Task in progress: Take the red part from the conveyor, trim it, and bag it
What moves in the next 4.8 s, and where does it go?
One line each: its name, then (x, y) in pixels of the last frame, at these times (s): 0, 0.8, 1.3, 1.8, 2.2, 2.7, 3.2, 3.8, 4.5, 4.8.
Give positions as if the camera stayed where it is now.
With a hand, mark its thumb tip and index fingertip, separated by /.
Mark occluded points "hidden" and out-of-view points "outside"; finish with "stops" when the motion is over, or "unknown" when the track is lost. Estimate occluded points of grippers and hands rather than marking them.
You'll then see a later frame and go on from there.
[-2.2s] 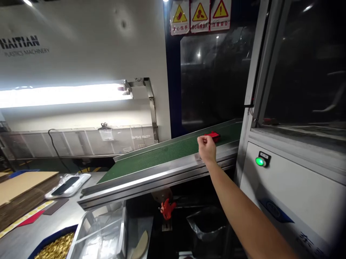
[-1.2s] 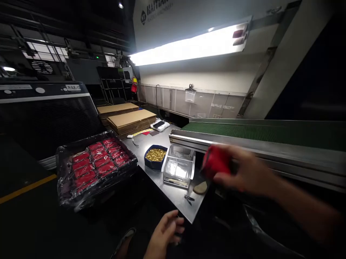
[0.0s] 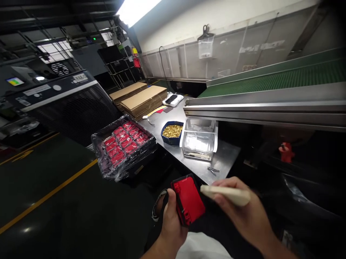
red and black plastic part: (188, 200) (191, 210) (192, 209) (195, 214) (192, 208) (195, 211) (200, 205) (199, 224) (205, 234) (206, 235)
beige flat scraper: (227, 194) (212, 222) (229, 192) (214, 223) (231, 177) (224, 155) stops
left hand: (170, 188)/(190, 185) (177, 192)/(190, 185) (174, 188)/(196, 185) (178, 190)/(200, 201) (173, 187)/(195, 189) (173, 191)/(199, 193) (212, 237)/(190, 182) outside/(191, 192) outside/(207, 204) (214, 253)/(208, 210)
right hand: (215, 195)/(218, 189) (200, 214)/(197, 207) (211, 191)/(209, 187) (202, 224)/(199, 215) (219, 176)/(223, 168) (222, 154)/(237, 149) (220, 225)/(206, 187) (215, 227)/(204, 198) (215, 202)/(204, 204) (221, 216)/(207, 208)

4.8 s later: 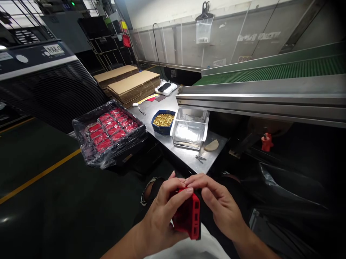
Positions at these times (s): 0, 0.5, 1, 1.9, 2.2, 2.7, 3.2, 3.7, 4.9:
red and black plastic part: (188, 214) (181, 202) (177, 194) (164, 194) (165, 194) (163, 198) (163, 200) (167, 201) (181, 193)
small metal clippers: (201, 158) (201, 158) (201, 158) (201, 158) (199, 158) (157, 189) (153, 194) (167, 199) (197, 167)
left hand: (194, 228)/(191, 192) (189, 243)/(175, 173) (161, 187)/(169, 173) (141, 171)/(165, 167) (140, 171)/(164, 168) (140, 173)/(163, 169) (142, 174)/(165, 171) (144, 173)/(167, 173) (180, 207)/(168, 185)
right hand: (204, 196)/(191, 190) (194, 198)/(188, 180) (184, 209)/(189, 176) (196, 166)/(198, 162) (200, 160)/(202, 158) (166, 195)/(166, 195) (161, 195)/(162, 201) (177, 202)/(174, 192) (202, 165)/(191, 174)

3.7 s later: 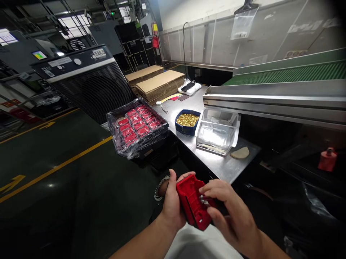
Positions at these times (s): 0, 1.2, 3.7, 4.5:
red and black plastic part: (194, 202) (210, 197) (190, 202) (191, 202)
small metal clippers: (204, 201) (232, 174) (216, 163) (216, 163)
left hand: (171, 170)/(193, 173) (212, 212)/(198, 186) (186, 188)/(190, 185) (185, 184)/(190, 190)
right hand: (210, 207)/(206, 195) (234, 172)/(220, 179) unknown

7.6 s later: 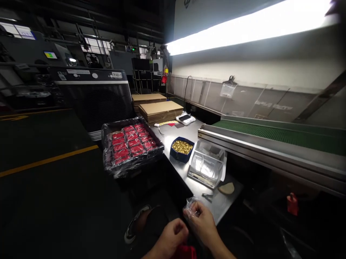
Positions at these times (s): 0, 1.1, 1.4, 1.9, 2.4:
red and black plastic part: (185, 253) outside outside outside (165, 250)
small clear plastic bag: (191, 208) (173, 233) (173, 234) (175, 243) (167, 235)
right hand: (185, 209)/(193, 214) (186, 246)/(186, 245) (182, 243)/(184, 247) outside outside

